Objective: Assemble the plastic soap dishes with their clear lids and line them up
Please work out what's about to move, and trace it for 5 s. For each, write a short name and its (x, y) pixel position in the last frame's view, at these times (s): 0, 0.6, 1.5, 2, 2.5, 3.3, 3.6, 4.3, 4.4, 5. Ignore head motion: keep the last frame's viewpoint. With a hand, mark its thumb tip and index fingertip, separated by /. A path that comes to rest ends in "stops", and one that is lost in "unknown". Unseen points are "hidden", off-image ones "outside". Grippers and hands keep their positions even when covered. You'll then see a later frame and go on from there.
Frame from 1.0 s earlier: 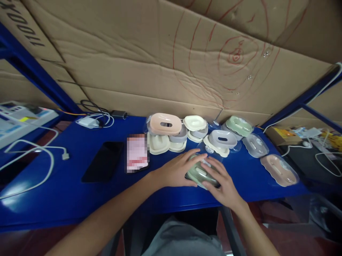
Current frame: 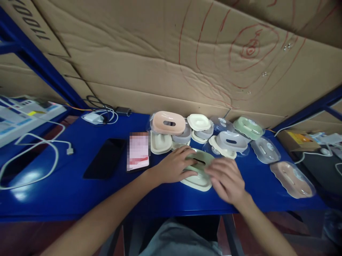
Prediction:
green slotted soap tray: (200, 162) (182, 112) (194, 116) stops
cream soap dish base: (197, 182) (199, 168) (220, 121) stops
pink slotted soap tray: (293, 180) (293, 180) (290, 176) (232, 191) (216, 179) (202, 163) (201, 140) (165, 109) (163, 109) (156, 110)
clear soap dish lid: (294, 178) (294, 178) (291, 173) (233, 188) (217, 174) (221, 119) stops
cream soap dish base: hidden hidden hidden hidden hidden (204, 181) (198, 170) (196, 167) (197, 167) (211, 136)
left hand: (198, 177)/(198, 165) (179, 118)/(178, 110) (202, 168)/(205, 166) (213, 210)/(226, 191) (203, 178)/(222, 178) (201, 176)/(205, 170) (197, 154)/(203, 147) (168, 111)/(170, 103) (166, 115)/(167, 104) (159, 123)/(158, 111)
right hand: (210, 178)/(204, 172) (212, 187)/(205, 180) (283, 173)/(301, 163) (229, 205)/(233, 183) (215, 186)/(218, 167) (220, 156)/(219, 141) (204, 188)/(203, 175) (202, 183)/(196, 174) (203, 182)/(197, 174) (218, 148)/(214, 143)

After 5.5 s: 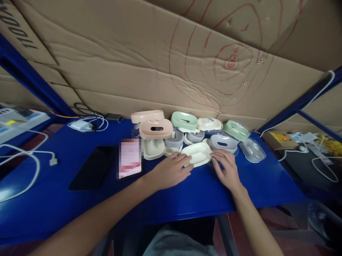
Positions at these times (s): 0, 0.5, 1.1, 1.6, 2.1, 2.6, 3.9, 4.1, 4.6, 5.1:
cream soap dish base: (197, 154) (195, 159) (186, 175) (187, 189) hidden hidden hidden hidden hidden hidden
grey slotted soap tray: (175, 139) (176, 138) (178, 145) (189, 164) (180, 186) (184, 184) (180, 192) (179, 192) (180, 196) (228, 186)
clear soap dish lid: (208, 158) (208, 158) (208, 158) (208, 158) (208, 158) (208, 158) (186, 181) (180, 188) (179, 192) (229, 182)
left hand: (189, 172)/(190, 167) (178, 155)/(188, 149) (175, 157)/(180, 154) (188, 198)/(189, 178) (175, 206)/(178, 201) (176, 196)/(178, 185) (176, 208)/(172, 173) (178, 208)/(173, 174) (177, 210)/(176, 177) (174, 205)/(180, 183)
right hand: (215, 160)/(211, 155) (205, 169)/(200, 164) (200, 184)/(194, 179) (197, 191)/(193, 174) (196, 193)/(189, 181) (200, 188)/(197, 174) (203, 193)/(197, 180) (200, 201)/(189, 191) (192, 207)/(185, 196) (234, 197)/(234, 181)

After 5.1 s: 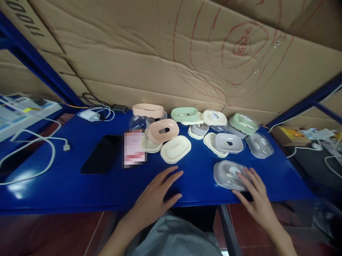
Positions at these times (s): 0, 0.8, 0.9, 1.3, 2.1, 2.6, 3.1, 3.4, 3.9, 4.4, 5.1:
grey slotted soap tray: (231, 177) (261, 169) stops
clear soap dish lid: (231, 174) (261, 166) stops
cream soap dish base: (176, 149) (188, 178) (188, 179) (183, 189) hidden hidden hidden hidden hidden hidden hidden
grey slotted soap tray: (229, 143) (220, 146) (205, 156) (185, 173) (185, 174) (185, 174) (186, 177) (184, 177) (183, 177) (190, 171) (264, 157)
clear soap dish lid: (239, 140) (239, 140) (239, 140) (239, 140) (239, 140) (234, 135) (187, 172) (184, 173) (185, 175) (192, 169) (270, 154)
left hand: (176, 193)/(182, 172) (175, 190)/(180, 188) (175, 189)/(181, 180) (175, 189)/(183, 176) (175, 188)/(183, 180) (174, 188)/(182, 179) (171, 187)/(169, 162) (173, 189)/(172, 164) (172, 188)/(173, 167) (168, 185)/(171, 166) (173, 188)/(178, 177)
right hand: (236, 190)/(237, 174) (224, 157)/(221, 151) (212, 170)/(207, 163) (188, 191)/(181, 183) (232, 148)/(229, 139) (233, 144)/(235, 137) (199, 191)/(192, 175) (193, 190)/(185, 176) (190, 189)/(186, 173) (194, 183)/(193, 167) (261, 170)/(281, 160)

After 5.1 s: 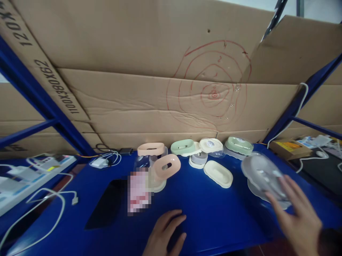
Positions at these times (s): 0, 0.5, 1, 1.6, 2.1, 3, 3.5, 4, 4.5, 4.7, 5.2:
grey slotted soap tray: (264, 178) (308, 197) (299, 194) stops
clear soap dish lid: (265, 174) (309, 193) (298, 191) stops
pink slotted soap tray: (166, 166) (166, 166) (166, 166) (171, 168) (201, 193) (199, 193) (198, 193) (202, 192) (202, 192) (202, 193) (202, 195)
cream soap dish base: (219, 174) (219, 174) (219, 174) (205, 192) (204, 208) hidden hidden hidden hidden hidden hidden
clear soap dish lid: (142, 162) (142, 162) (142, 162) (142, 162) (142, 162) (142, 162) (142, 162) (142, 162) (145, 163) (147, 166) (182, 180)
left hand: (182, 232)/(186, 217) (183, 232)/(186, 218) (184, 232)/(189, 219) (171, 181)/(174, 177) (192, 207)/(198, 201) (153, 198)/(135, 186) (143, 204)/(130, 192) (153, 172)/(145, 162) (151, 166)/(144, 160) (150, 173)/(145, 165) (173, 193)/(175, 180)
right hand: (267, 193)/(281, 178) (302, 197)/(313, 190) (253, 197)/(251, 182) (218, 207)/(209, 200) (216, 210)/(208, 195) (214, 210)/(206, 197) (214, 210)/(206, 197) (215, 208)/(209, 195) (215, 208)/(210, 196) (214, 209)/(210, 196) (214, 209)/(214, 186)

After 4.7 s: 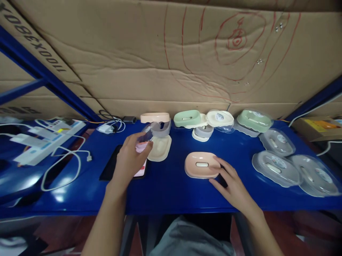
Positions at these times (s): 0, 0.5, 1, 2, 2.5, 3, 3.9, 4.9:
pink slotted soap tray: (203, 164) (202, 167) (203, 167) (188, 162) (106, 153) (106, 147) (121, 143) (119, 143)
clear soap dish lid: (148, 134) (182, 151) (203, 164) (188, 158) (105, 148) (105, 142) (119, 139) (118, 140)
grey slotted soap tray: (161, 128) (161, 128) (161, 128) (161, 128) (161, 128) (161, 128) (161, 128) (185, 158)
cream soap dish base: (159, 147) (159, 147) (159, 147) (159, 147) (159, 147) (159, 147) (159, 147) (162, 174)
left hand: (150, 141)/(145, 133) (171, 163)/(174, 151) (196, 184)/(199, 161) (182, 175)/(176, 154) (110, 160)/(91, 151) (114, 153)/(91, 146) (122, 153)/(104, 140) (184, 176)/(191, 168)
right hand: (213, 179)/(210, 168) (212, 180)/(215, 160) (214, 179)/(213, 161) (215, 179)/(217, 159) (213, 179)/(209, 164) (212, 179)/(208, 166) (211, 179)/(207, 168) (214, 178)/(211, 161)

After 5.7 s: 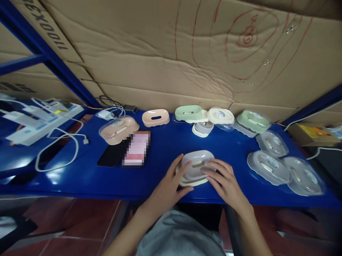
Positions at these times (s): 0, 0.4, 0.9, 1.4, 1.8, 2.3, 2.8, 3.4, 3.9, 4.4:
clear soap dish lid: (221, 114) (221, 114) (221, 114) (207, 141) (190, 170) (191, 169) (191, 170) (190, 170) (202, 158) (234, 138)
grey slotted soap tray: (197, 165) (191, 169) (191, 168) (190, 169) (190, 173) (191, 173) (191, 174) (190, 173) (202, 162) (234, 142)
left hand: (189, 186)/(192, 162) (182, 185)/(185, 164) (183, 182)/(185, 164) (181, 182)/(175, 153) (182, 185)/(177, 155) (182, 184)/(182, 159) (182, 184)/(183, 160) (181, 184)/(180, 161) (179, 178)/(178, 156) (178, 133)/(181, 121)
right hand: (209, 178)/(201, 172) (201, 183)/(192, 176) (217, 143)/(218, 129) (211, 153)/(213, 134) (196, 186)/(191, 168) (198, 187)/(194, 168) (199, 188)/(197, 169) (200, 187)/(194, 172) (216, 172)/(210, 158) (216, 150)/(215, 144)

